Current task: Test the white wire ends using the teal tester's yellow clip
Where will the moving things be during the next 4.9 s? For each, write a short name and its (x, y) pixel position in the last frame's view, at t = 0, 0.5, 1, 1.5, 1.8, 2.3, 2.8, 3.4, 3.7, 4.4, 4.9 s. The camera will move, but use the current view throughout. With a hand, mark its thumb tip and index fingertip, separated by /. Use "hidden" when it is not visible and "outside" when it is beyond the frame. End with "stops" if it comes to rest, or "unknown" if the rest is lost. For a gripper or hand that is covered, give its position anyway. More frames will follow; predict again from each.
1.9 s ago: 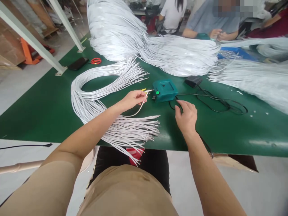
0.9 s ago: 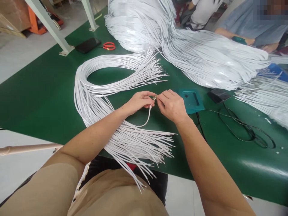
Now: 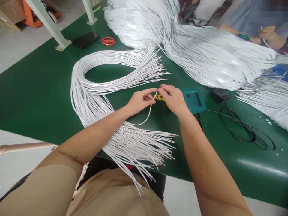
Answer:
single white wire: (147, 118) (148, 118) (148, 117) (148, 118) (148, 118) (148, 118) (147, 118) (146, 121) (167, 131) stops
left hand: (155, 102)/(158, 91) (155, 101)/(157, 88) (155, 100)/(157, 88) (154, 101)/(155, 94) (152, 101)/(153, 94) (152, 102)/(153, 96) (151, 102)/(152, 92) (158, 110)/(157, 104) (154, 158)/(165, 134) (102, 156)/(124, 121) (119, 164)/(126, 136)
right hand: (160, 90)/(157, 94) (159, 92)/(159, 96) (161, 92)/(158, 94) (159, 96)/(156, 98) (164, 98)/(161, 96) (164, 97)/(161, 95) (182, 95)/(186, 88) (193, 125)/(189, 126) stops

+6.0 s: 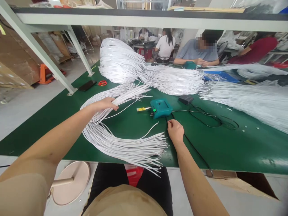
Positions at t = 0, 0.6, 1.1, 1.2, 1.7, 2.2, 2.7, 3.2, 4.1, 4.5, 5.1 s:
bunch of white wires: (115, 103) (117, 112) (114, 105) (112, 101) (126, 96) (130, 121) (130, 118) (130, 115) (126, 118) (130, 114) (131, 115)
single white wire: hidden hidden hidden hidden hidden hidden hidden (137, 111) (133, 119) (135, 116) (135, 117)
left hand: (118, 108)/(119, 106) (121, 116)/(120, 112) unknown
right hand: (170, 122)/(168, 123) (170, 123)/(168, 123) (171, 123)/(169, 124) (171, 122)/(169, 123) (170, 122)/(168, 123) (165, 110)/(164, 111) (137, 104)/(140, 109) (137, 109)/(139, 113) (136, 111)/(139, 115) (139, 107)/(141, 111) (140, 107)/(141, 109)

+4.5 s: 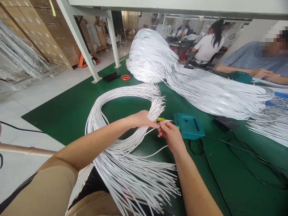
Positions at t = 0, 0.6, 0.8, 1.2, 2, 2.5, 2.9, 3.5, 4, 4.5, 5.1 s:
single white wire: (150, 131) (149, 129) (149, 129) (152, 131) (158, 132) (154, 133) (150, 130) (148, 126) (148, 127) (149, 124) (150, 130)
left hand: (160, 125)/(156, 125) (159, 128)/(157, 127) (158, 128)/(157, 126) (159, 128)/(157, 126) (160, 128)/(158, 124) (157, 128)/(160, 119) (155, 125)/(157, 117) (154, 122)/(154, 116) (154, 123)/(154, 118) (154, 120)/(154, 113) (153, 121)/(153, 116)
right hand: (160, 122)/(160, 127) (160, 121)/(161, 123) (161, 120)/(159, 121) (162, 121)/(163, 127) (164, 120)/(162, 125) (161, 123)/(158, 128) (165, 118)/(163, 115) (166, 120)/(163, 120) (170, 116)/(170, 113) (161, 120)/(159, 119) (148, 136)/(150, 141)

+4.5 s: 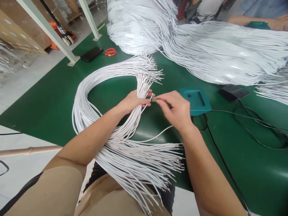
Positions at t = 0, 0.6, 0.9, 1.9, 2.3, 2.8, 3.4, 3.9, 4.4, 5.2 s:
bunch of white wires: (139, 106) (139, 107) (139, 107) (143, 111) (141, 109) (141, 108) (142, 105) (142, 106) (139, 105) (138, 105)
single white wire: (145, 108) (147, 115) (156, 124) (156, 124) (156, 124) (156, 124) (156, 124) (156, 124) (156, 124) hidden
left hand: (151, 101)/(151, 92) (150, 103)/(150, 96) (153, 102)/(150, 95) (159, 108)/(155, 100) (157, 106)/(153, 97) (152, 106)/(156, 96) (151, 104)/(150, 95) (151, 105)/(151, 98) (151, 103)/(151, 94) (153, 101)/(151, 94)
right hand: (160, 99)/(157, 99) (146, 120)/(150, 125) (154, 104)/(151, 107) (160, 94)/(158, 103) (158, 96)/(158, 102) (158, 101)/(155, 105) (164, 100)/(162, 100) (167, 96)/(166, 93) (163, 100)/(160, 98) (145, 115)/(149, 119)

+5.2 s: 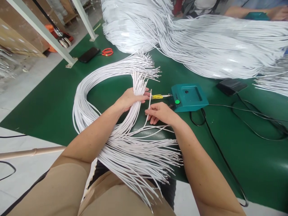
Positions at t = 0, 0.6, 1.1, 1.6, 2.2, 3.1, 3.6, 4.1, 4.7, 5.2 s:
bunch of white wires: (136, 103) (140, 107) (140, 106) (141, 106) (141, 106) (140, 104) (141, 104) (141, 104) (137, 102) (141, 106)
single white wire: (148, 111) (154, 130) (154, 130) (154, 130) (154, 130) hidden hidden hidden hidden hidden
single white wire: hidden (146, 116) (149, 116) (150, 116) (150, 116) (145, 115) (145, 115) (146, 115) (148, 108) (160, 123)
left hand: (150, 98)/(149, 91) (155, 104)/(150, 96) (155, 102)/(150, 94) (154, 105)/(154, 93) (153, 105)/(155, 95) (150, 102)/(151, 93) (149, 103)/(149, 96) (149, 102)/(149, 97) (150, 99)/(149, 90) (150, 106)/(156, 92)
right hand: (143, 112)/(147, 117) (149, 98)/(153, 100) (154, 97)/(152, 94) (155, 97)/(155, 97) (154, 93)/(156, 100) (163, 95)/(160, 96) (163, 95)/(160, 97) (172, 90)/(175, 82) (142, 117)/(143, 120) (153, 99)/(150, 99)

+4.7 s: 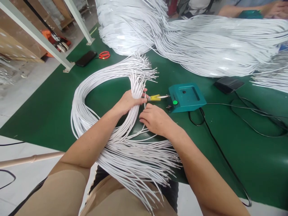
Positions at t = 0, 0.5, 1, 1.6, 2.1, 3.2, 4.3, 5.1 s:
bunch of white wires: (135, 104) (139, 108) (139, 108) (139, 108) (140, 109) (138, 108) (138, 108) (138, 105)
single white wire: (145, 110) (158, 125) stops
left hand: (148, 101)/(147, 91) (148, 107)/(154, 93) (150, 108)/(153, 93) (149, 107)/(147, 104) (152, 108)/(150, 104) (150, 106)/(147, 101) (149, 105)/(151, 96) (148, 101)/(147, 95)
right hand: (141, 119)/(142, 122) (150, 101)/(148, 100) (148, 100)/(150, 101) (150, 99)/(151, 102) (153, 95)/(153, 103) (150, 99)/(150, 100) (155, 95)/(158, 89) (159, 96)/(156, 92)

